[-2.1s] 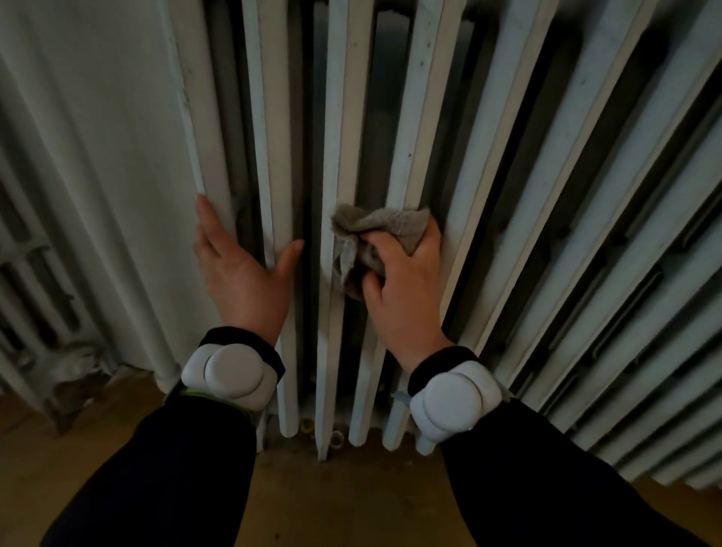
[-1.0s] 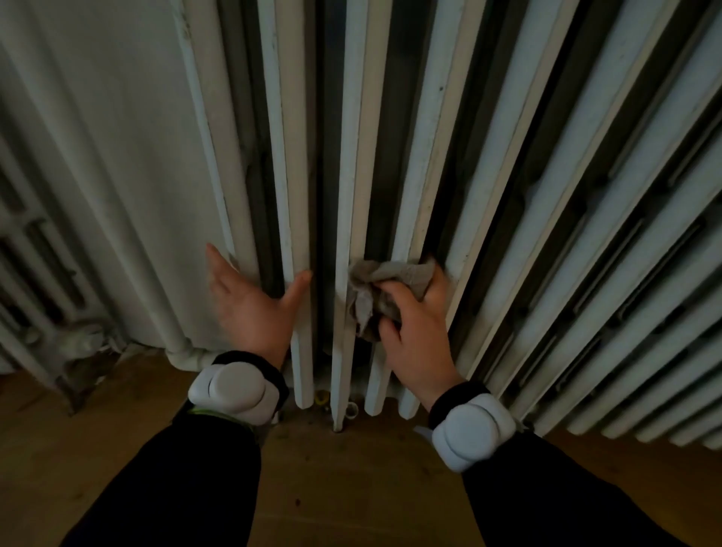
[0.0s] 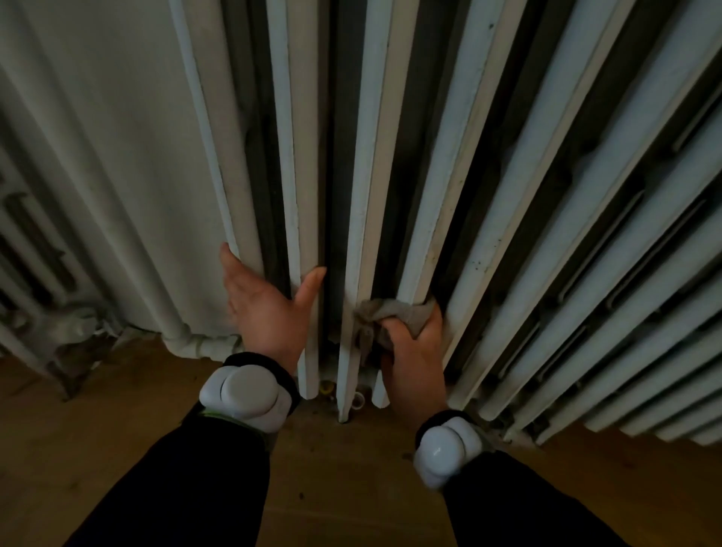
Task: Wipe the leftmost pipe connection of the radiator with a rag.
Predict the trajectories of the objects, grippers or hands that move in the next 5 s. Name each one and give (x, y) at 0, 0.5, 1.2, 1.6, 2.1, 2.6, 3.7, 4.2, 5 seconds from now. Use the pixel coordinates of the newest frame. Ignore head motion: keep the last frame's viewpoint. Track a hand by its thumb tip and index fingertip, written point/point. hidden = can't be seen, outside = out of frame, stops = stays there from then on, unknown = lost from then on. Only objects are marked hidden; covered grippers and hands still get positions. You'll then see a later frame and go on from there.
gray-brown rag: (388, 319) (397, 321) (378, 369) (381, 366) (409, 279) outside outside (348, 124) (353, 107)
left hand: (322, 267)/(222, 240) (319, 296)/(223, 266) (322, 306)/(230, 269) (322, 305)/(235, 266) (306, 265)/(199, 230) (281, 19)/outside outside (273, 108)/(168, 37) (276, 181)/(212, 136)
right hand: (384, 334)/(394, 295) (390, 355)/(380, 310) (363, 378)/(383, 340) (361, 381)/(377, 341) (399, 301)/(395, 260) outside (340, 12)/outside (335, 169)/(333, 104) (333, 159)/(339, 108)

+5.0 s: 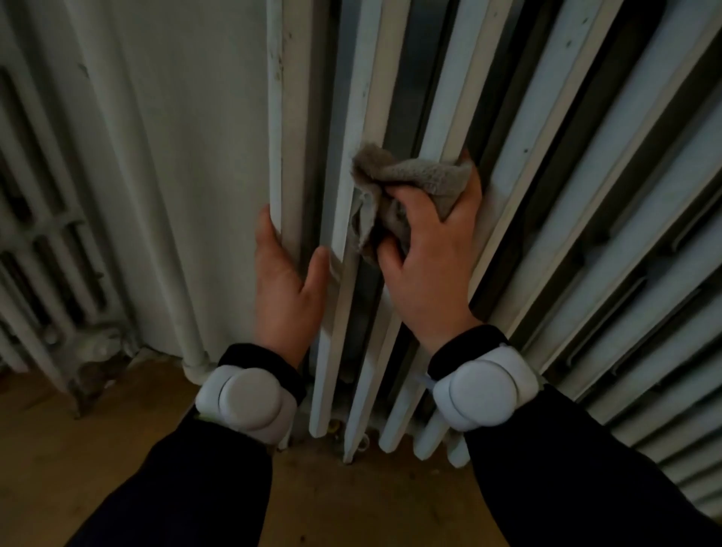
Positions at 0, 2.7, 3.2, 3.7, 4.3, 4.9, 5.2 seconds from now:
gray-brown rag: (400, 188) (361, 366) (381, 179) outside (335, 100) (352, 120) (341, 101)
left hand: (326, 243)/(273, 198) (303, 302)/(284, 279) (291, 245)/(260, 225) (277, 104)/(270, 105) (266, 170)/(278, 160) (263, 197)/(273, 191) (267, 230)/(286, 250)
right hand: (378, 228)/(389, 188) (341, 385)/(362, 334) (375, 223)/(371, 164) outside (331, 143)/(326, 86) (343, 173)/(337, 106) (323, 147)/(330, 79)

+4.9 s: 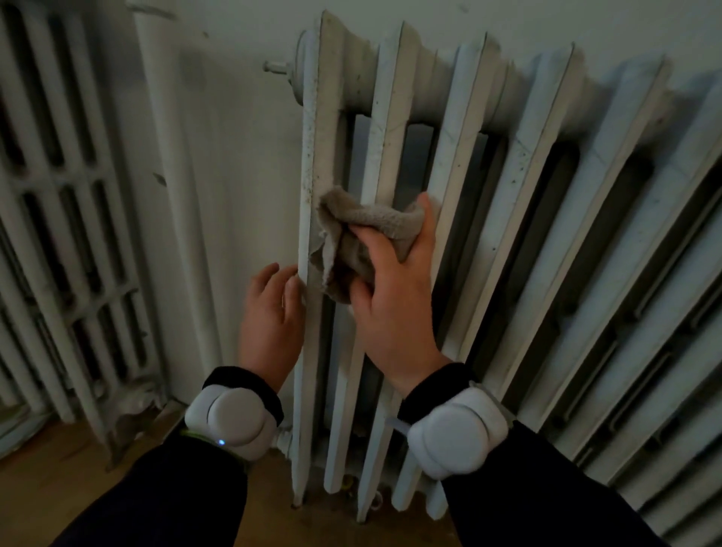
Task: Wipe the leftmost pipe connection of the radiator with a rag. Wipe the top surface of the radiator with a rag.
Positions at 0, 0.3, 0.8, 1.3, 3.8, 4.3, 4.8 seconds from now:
gray-brown rag: (361, 229) (353, 214) (341, 306) (337, 345) (335, 424) (332, 443) (339, 397)
left hand: (293, 280)/(299, 271) (294, 303)/(308, 317) (289, 308)/(306, 313) (289, 307)/(304, 329) (293, 382)/(301, 413) (294, 380)/(300, 404) (285, 374)/(301, 386)
right hand: (355, 266)/(350, 221) (339, 245)/(345, 199) (330, 336)/(333, 295) (305, 370)/(330, 325) (319, 447)/(329, 402) (326, 459)/(327, 428) (331, 422)/(332, 373)

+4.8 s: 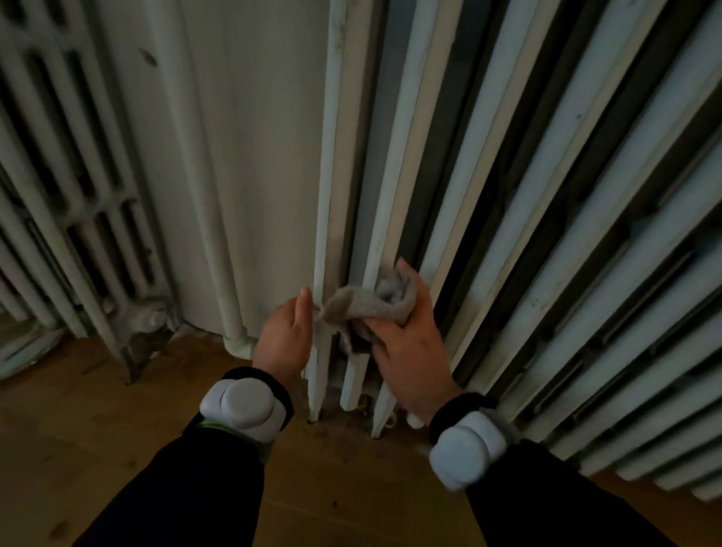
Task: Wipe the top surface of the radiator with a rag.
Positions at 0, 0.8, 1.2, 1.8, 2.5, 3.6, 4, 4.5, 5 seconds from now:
gray-brown rag: (368, 306) outside (309, 76) (310, 167) (316, 63) (310, 309) (309, 266) (307, 339) (305, 367)
left hand: (304, 285)/(321, 302) (297, 134)/(320, 170) (273, 183)/(297, 209) (272, 198)/(290, 233) (234, 167)/(216, 151) (273, 259)/(235, 227) (275, 267)/(240, 237) (270, 301)/(252, 270) (286, 304)/(273, 268)
right hand: (357, 333)/(360, 278) outside (311, 121)/(301, 62) (301, 197)/(303, 152) (309, 119)/(304, 51) (294, 313)/(332, 270) (297, 285)/(310, 230) (291, 351)/(302, 311) (312, 386)/(297, 363)

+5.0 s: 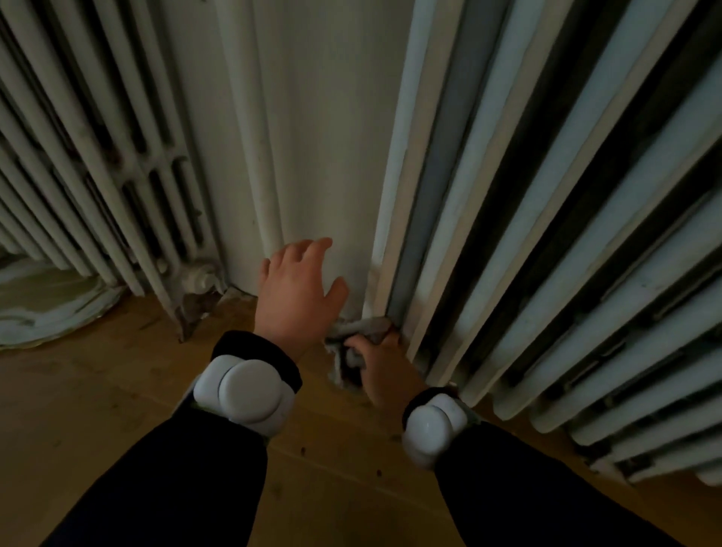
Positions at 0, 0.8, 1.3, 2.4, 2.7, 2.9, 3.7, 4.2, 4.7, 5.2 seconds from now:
gray-brown rag: (354, 339) outside outside hidden hidden hidden hidden hidden hidden hidden
left hand: (342, 273)/(326, 233) outside outside unknown
right hand: (362, 360)/(346, 335) outside outside unknown

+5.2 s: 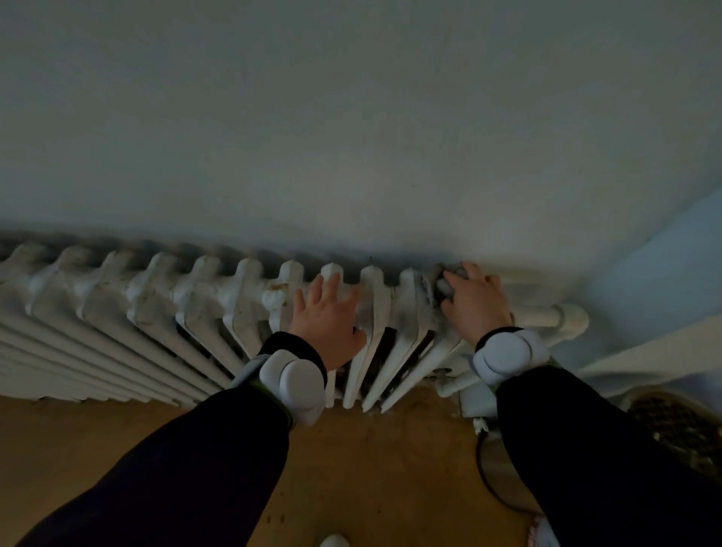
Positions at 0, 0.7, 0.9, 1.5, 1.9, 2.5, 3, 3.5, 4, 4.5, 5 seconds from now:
gray-brown rag: (449, 282) (447, 327) (443, 304) (399, 293) (408, 333) (361, 289) (367, 339) (325, 288) (322, 390) (280, 286) (274, 328)
left hand: (363, 325)/(362, 276) (352, 353)/(358, 294) (352, 332)/(352, 281) (328, 307)/(319, 270) (329, 316)/(317, 274) (303, 313)/(292, 269) (297, 321)/(290, 277) (268, 312)/(258, 267) (261, 325)/(253, 274) (226, 309)/(216, 266) (223, 322)/(212, 274)
right hand: (445, 298)/(444, 275) (450, 341)/(453, 320) (445, 306)/(456, 302) (407, 303)/(408, 286) (411, 345)/(412, 324) (367, 298)/(363, 282) (367, 344)/(369, 339) (327, 297)/(322, 279) (322, 385)/(322, 381) (286, 292)/(282, 274) (279, 336)/(275, 322)

